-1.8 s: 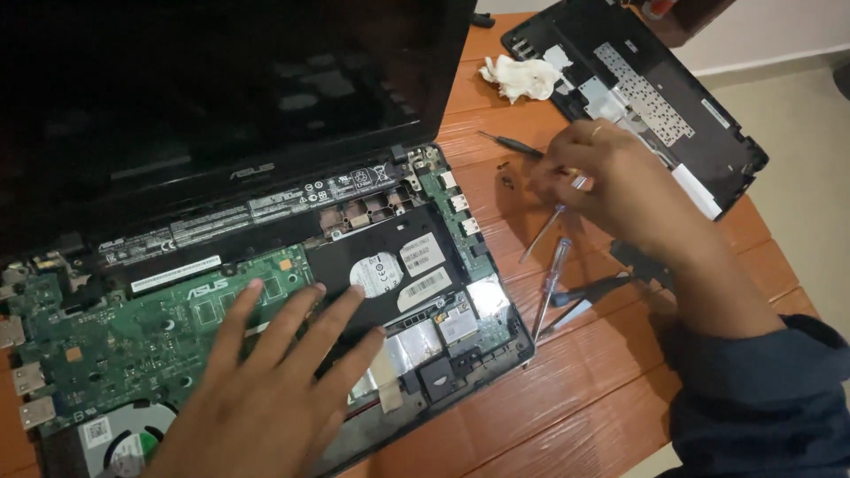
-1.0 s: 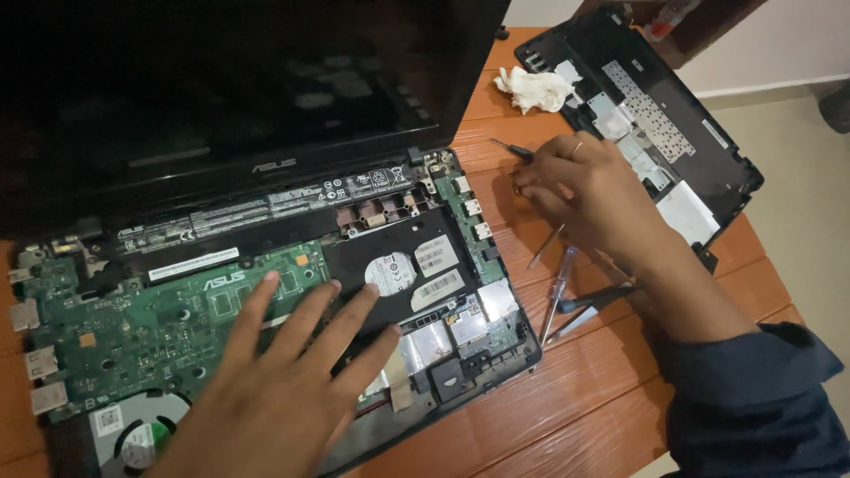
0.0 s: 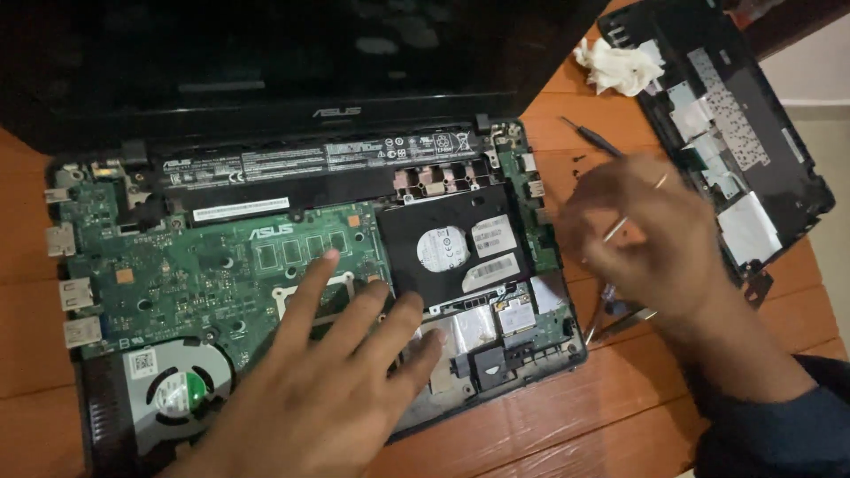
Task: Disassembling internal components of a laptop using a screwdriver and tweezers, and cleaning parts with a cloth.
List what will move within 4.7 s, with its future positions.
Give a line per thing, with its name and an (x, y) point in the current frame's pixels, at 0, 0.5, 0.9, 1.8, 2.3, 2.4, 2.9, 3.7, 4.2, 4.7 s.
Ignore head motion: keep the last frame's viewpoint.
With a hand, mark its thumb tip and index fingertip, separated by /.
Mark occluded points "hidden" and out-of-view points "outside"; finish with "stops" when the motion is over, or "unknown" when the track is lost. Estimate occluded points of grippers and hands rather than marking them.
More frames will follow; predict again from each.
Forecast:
left hand: (392, 380)/(434, 337) (406, 365)/(410, 361) (419, 361)/(421, 342) (424, 379)/(455, 312) (467, 325)/(484, 234) (462, 323)/(481, 235) (460, 321)/(475, 238) (460, 322)/(484, 237) (460, 329)/(483, 246) (459, 333)/(482, 251)
right hand: (564, 222)/(573, 213) (495, 380)/(481, 359) (510, 348)/(497, 332) (500, 180)/(498, 168) (492, 179)/(486, 165) (490, 187)/(476, 162) (499, 188)/(475, 169) (508, 207)/(483, 178) (540, 187)/(509, 171) (540, 220)/(494, 197)

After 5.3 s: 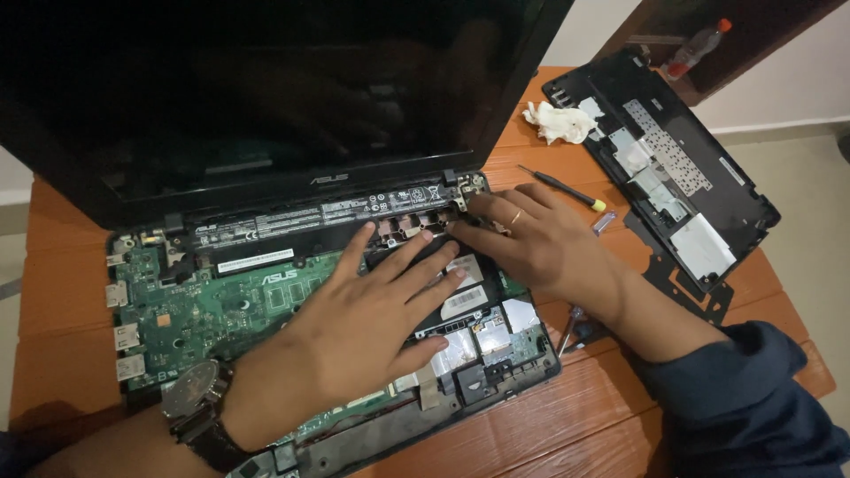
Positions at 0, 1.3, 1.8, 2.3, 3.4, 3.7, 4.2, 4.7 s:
metal tweezers: hidden (616, 342) (601, 367) hidden (468, 349) (466, 355) (462, 346) (464, 365)
left hand: (443, 345)/(456, 273) (446, 348)/(466, 282) (424, 347)/(451, 294) (434, 372)/(448, 290) (434, 393)/(443, 292) (418, 388)/(448, 291) (441, 402)/(442, 305) (413, 385)/(413, 385)
right hand: (486, 239)/(452, 222) (651, 345)/(634, 310) (634, 390)/(623, 370) (575, 368)/(560, 352) (536, 392)/(484, 357) (535, 394)/(486, 363) (518, 398)/(492, 342) (535, 386)/(495, 357)

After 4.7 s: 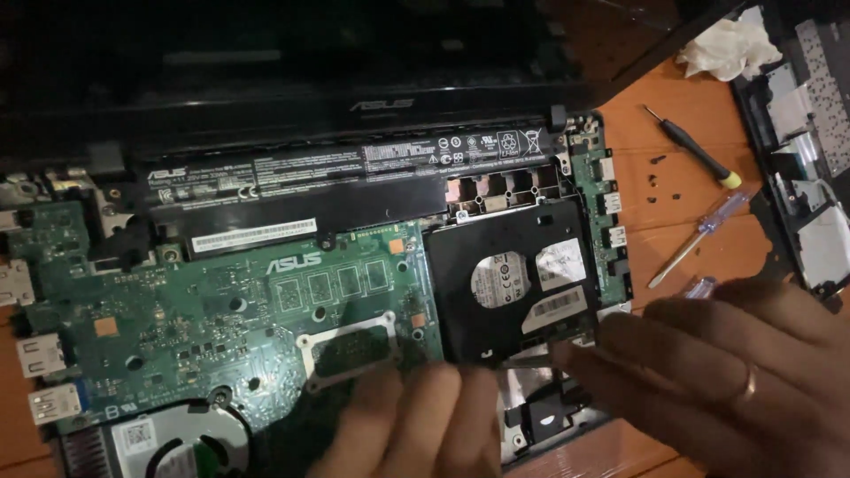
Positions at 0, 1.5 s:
metal tweezers: (529, 361) (513, 371)
left hand: (462, 382)/(460, 380) (460, 428)/(537, 328)
right hand: (625, 411)/(575, 361) (592, 410)/(551, 380)

